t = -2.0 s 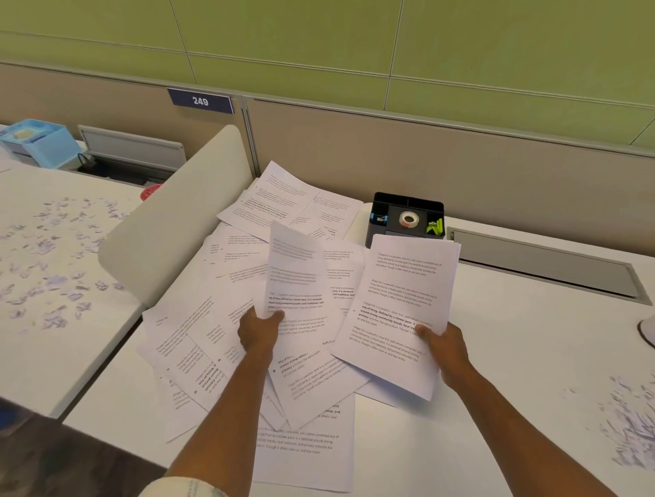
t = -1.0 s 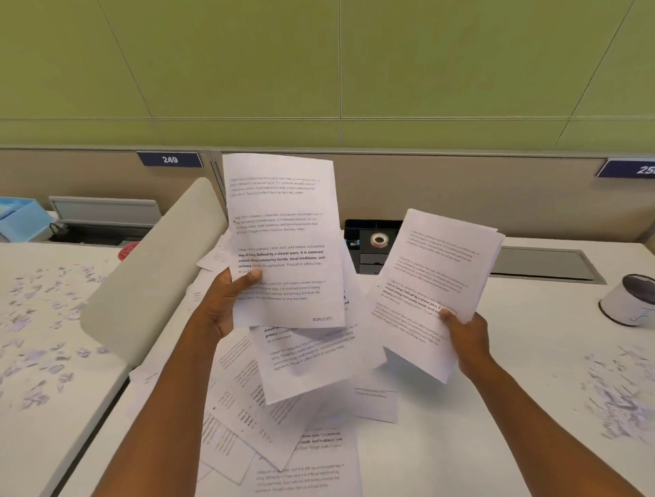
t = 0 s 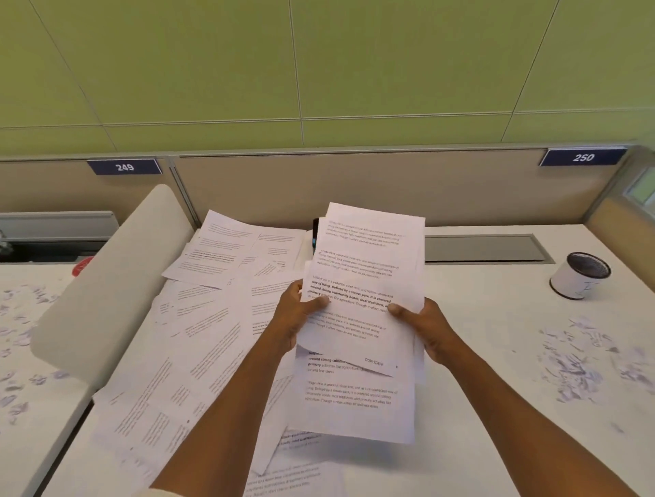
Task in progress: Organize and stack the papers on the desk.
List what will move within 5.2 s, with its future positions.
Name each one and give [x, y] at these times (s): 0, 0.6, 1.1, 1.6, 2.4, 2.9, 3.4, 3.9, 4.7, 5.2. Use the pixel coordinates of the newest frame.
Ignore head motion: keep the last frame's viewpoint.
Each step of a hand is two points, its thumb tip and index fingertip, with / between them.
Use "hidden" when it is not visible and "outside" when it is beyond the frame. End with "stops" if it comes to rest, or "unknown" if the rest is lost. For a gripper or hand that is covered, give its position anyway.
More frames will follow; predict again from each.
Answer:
stack of printed papers: [363, 318] [413, 319] [415, 319] [422, 314] [420, 309] [360, 317] [353, 316] [361, 315] [378, 314] [371, 320]
few printed sheets: [274, 318] [274, 318] [274, 318] [274, 318] [274, 318] [274, 318] [280, 322] [286, 320] [287, 296] [338, 312]
left hand: [332, 297]/[320, 285] [386, 311]/[377, 295] [397, 321]/[388, 305] [398, 322]/[389, 307] [379, 324]/[377, 319] [305, 329]/[306, 321] [277, 339]/[239, 340] [273, 336]/[255, 334] [264, 321]/[261, 310] [315, 343]/[311, 327]
right hand: [389, 306]/[389, 296] [443, 313]/[445, 301] [430, 317]/[438, 308] [441, 324]/[447, 314] [434, 325]/[437, 320] [383, 325]/[383, 316] [376, 321]/[376, 313] [382, 320]/[384, 312] [393, 322]/[394, 312] [391, 319]/[384, 313]

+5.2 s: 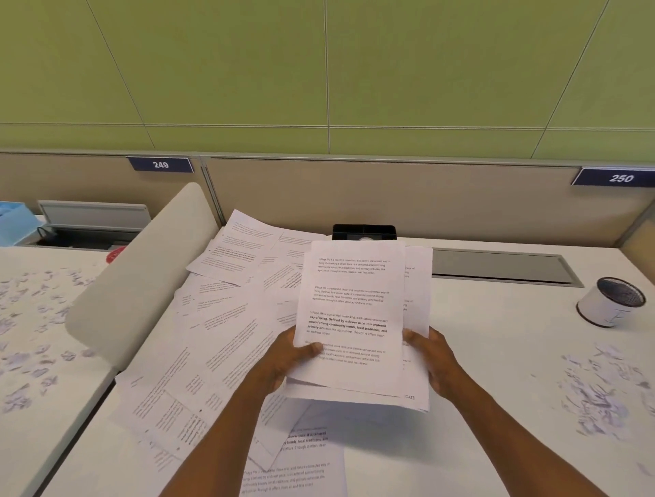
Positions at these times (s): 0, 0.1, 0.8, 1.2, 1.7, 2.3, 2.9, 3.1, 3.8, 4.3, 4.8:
stack of printed papers: [384, 328] [370, 327] [379, 351] [351, 357] [340, 353] [356, 343] [359, 340] [360, 339] [383, 322] [372, 323] [365, 317]
few printed sheets: [351, 318] [360, 322] [379, 349] [353, 356] hidden hidden hidden hidden hidden hidden hidden
bunch of printed sheets: [225, 359] [225, 359] [225, 359] [225, 359] [240, 368] [266, 354] [276, 350] [279, 344] [262, 316] [280, 297] [320, 310]
left hand: [326, 346]/[324, 330] [335, 348]/[331, 328] [354, 350]/[348, 334] [322, 354]/[318, 345] [263, 392]/[220, 394] [264, 367]/[222, 359] [266, 360]/[225, 342] [265, 350]/[245, 345] [238, 320]/[235, 312] [257, 291]/[263, 279] [289, 310]/[290, 300]
right hand: [404, 329]/[397, 322] [418, 320]/[402, 321] [397, 360]/[396, 344] [369, 362]/[369, 347] [361, 358]/[359, 344] [374, 349]/[374, 335] [377, 345]/[377, 333] [379, 343]/[379, 331] [399, 332]/[399, 321] [381, 332]/[381, 319] [364, 309]/[358, 309]

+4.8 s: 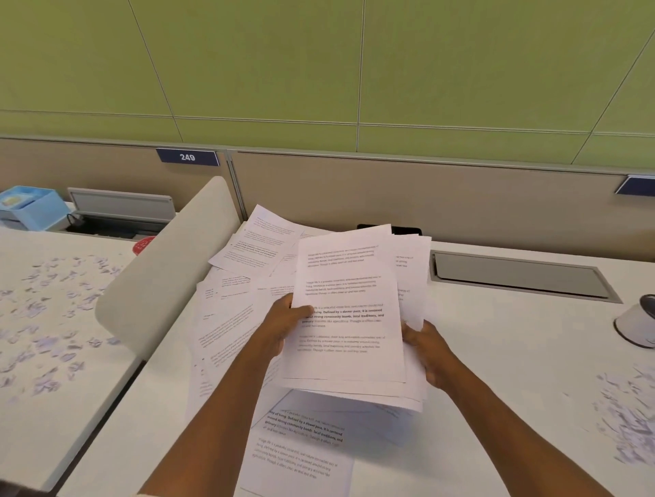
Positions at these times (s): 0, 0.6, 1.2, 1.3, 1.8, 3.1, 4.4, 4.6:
stack of printed papers: [394, 324] [410, 316] [451, 337] [452, 336] [448, 338] [441, 354] [476, 345] [470, 342]
bunch of printed sheets: [345, 313] [414, 316] hidden hidden hidden hidden hidden hidden
printed paper sheet: hidden [320, 325] [320, 325] [320, 325] [320, 325] [321, 327] [366, 315] [358, 307]
left hand: [314, 311]/[316, 301] [378, 320]/[373, 302] [429, 340]/[416, 323] [431, 342]/[417, 323] [427, 350]/[414, 334] [363, 345]/[349, 333] [350, 315]/[343, 311] [344, 311]/[338, 307]
right hand: [393, 315]/[385, 315] [437, 332]/[436, 322] [476, 348]/[478, 335] [476, 349]/[479, 335] [476, 355]/[475, 343] [468, 372]/[467, 356] [498, 365]/[500, 351] [495, 360]/[497, 345]

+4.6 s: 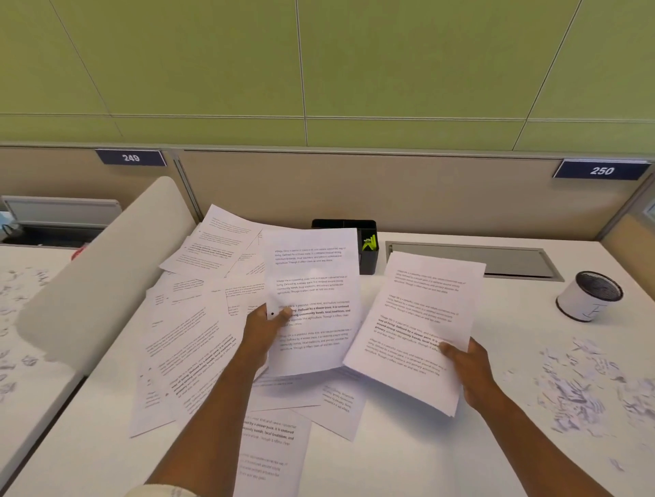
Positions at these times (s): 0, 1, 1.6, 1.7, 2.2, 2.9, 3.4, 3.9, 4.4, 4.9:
stack of printed papers: [418, 329] [336, 340] [318, 342] [318, 342] [317, 342] [336, 330] [311, 335] [315, 350] [343, 369] [343, 369]
printed paper sheet: [312, 302] [334, 337] hidden hidden hidden hidden hidden hidden hidden hidden
printed paper sheet: [194, 359] [194, 359] [194, 359] [200, 350] [201, 353] [244, 332] [287, 333] [317, 348] hidden hidden
printed paper sheet: hidden hidden hidden hidden hidden [123, 358] [123, 358] [123, 358] [123, 358] [143, 379]
left hand: [291, 308]/[286, 304] [308, 346]/[304, 329] [222, 368]/[195, 366] [211, 380]/[168, 378] [199, 386]/[156, 386] [210, 325]/[210, 319] [264, 337]/[261, 327] [290, 350]/[285, 335] [256, 410]/[211, 390] [252, 410]/[220, 387]
right hand: [440, 345]/[443, 330] [380, 319]/[360, 328] [342, 349]/[340, 335] [343, 348]/[340, 334] [341, 346]/[340, 333] [357, 338]/[357, 327] [342, 341]/[339, 331] [337, 358]/[338, 344] [365, 381]/[364, 365] [367, 382]/[365, 367]

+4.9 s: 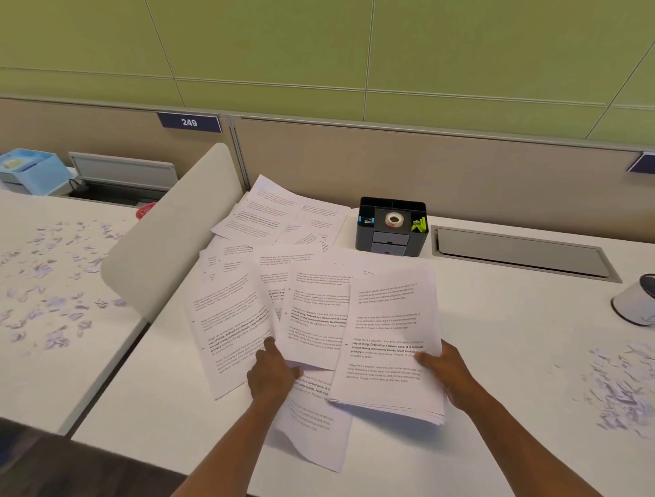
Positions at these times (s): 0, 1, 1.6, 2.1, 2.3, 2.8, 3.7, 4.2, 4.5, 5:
stack of printed papers: [390, 343] [390, 342] [387, 335] [381, 327] [363, 323] [340, 314] [366, 308] [379, 308] [408, 306] [383, 309]
printed paper sheet: [316, 315] [316, 315] [324, 289] [279, 276] [254, 286] [223, 291] [239, 280] [281, 240] [350, 278] [396, 303]
printed paper sheet: [231, 326] [226, 317] [207, 304] [207, 304] [207, 304] [207, 304] [209, 274] [254, 243] [331, 288] hidden
left hand: [301, 370]/[272, 346] [271, 326]/[268, 328] [281, 321]/[281, 323] [247, 337]/[244, 332] [238, 344]/[231, 342] [241, 329]/[196, 336] [231, 310]/[221, 313] [265, 265]/[270, 263] [314, 284]/[311, 281] [355, 305]/[350, 295]
right hand: [413, 357]/[412, 344] [413, 354]/[410, 341] [411, 348]/[408, 335] [402, 338]/[400, 325] [385, 331]/[384, 315] [360, 319]/[360, 306] [388, 318]/[387, 304] [399, 322]/[398, 307] [399, 316]/[399, 303] [426, 298]/[410, 308]

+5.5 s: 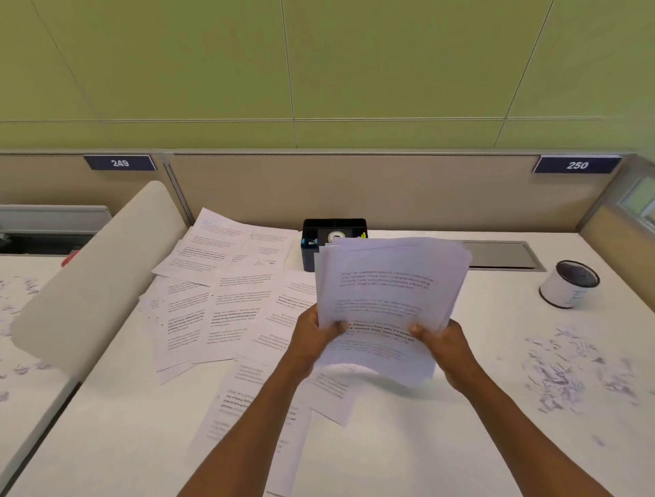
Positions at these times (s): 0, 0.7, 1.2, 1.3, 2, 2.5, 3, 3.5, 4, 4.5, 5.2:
stack of printed papers: [385, 310] [411, 329] [412, 327] [414, 325] [379, 330] [381, 338] [381, 334] [392, 333] [402, 333] [400, 338] [370, 342]
printed paper sheet: [285, 323] [285, 323] [285, 323] [285, 323] [285, 323] [285, 323] [300, 328] [295, 307] [335, 308] [357, 323] [366, 344]
left hand: [354, 325]/[346, 309] [389, 346]/[378, 327] [376, 349]/[366, 345] [375, 348]/[367, 345] [315, 331]/[317, 331] [283, 334]/[250, 317] [273, 340]/[252, 328] [267, 328]/[264, 323] [305, 334]/[302, 328] [334, 350]/[320, 332] [347, 333]/[340, 323]
right hand: [410, 328]/[412, 316] [435, 345]/[439, 331] [430, 355]/[434, 347] [429, 355]/[433, 346] [398, 352]/[396, 339] [399, 358]/[397, 346] [400, 354]/[399, 342] [409, 352]/[408, 339] [397, 351]/[396, 338] [397, 348]/[394, 337] [401, 338]/[389, 338]

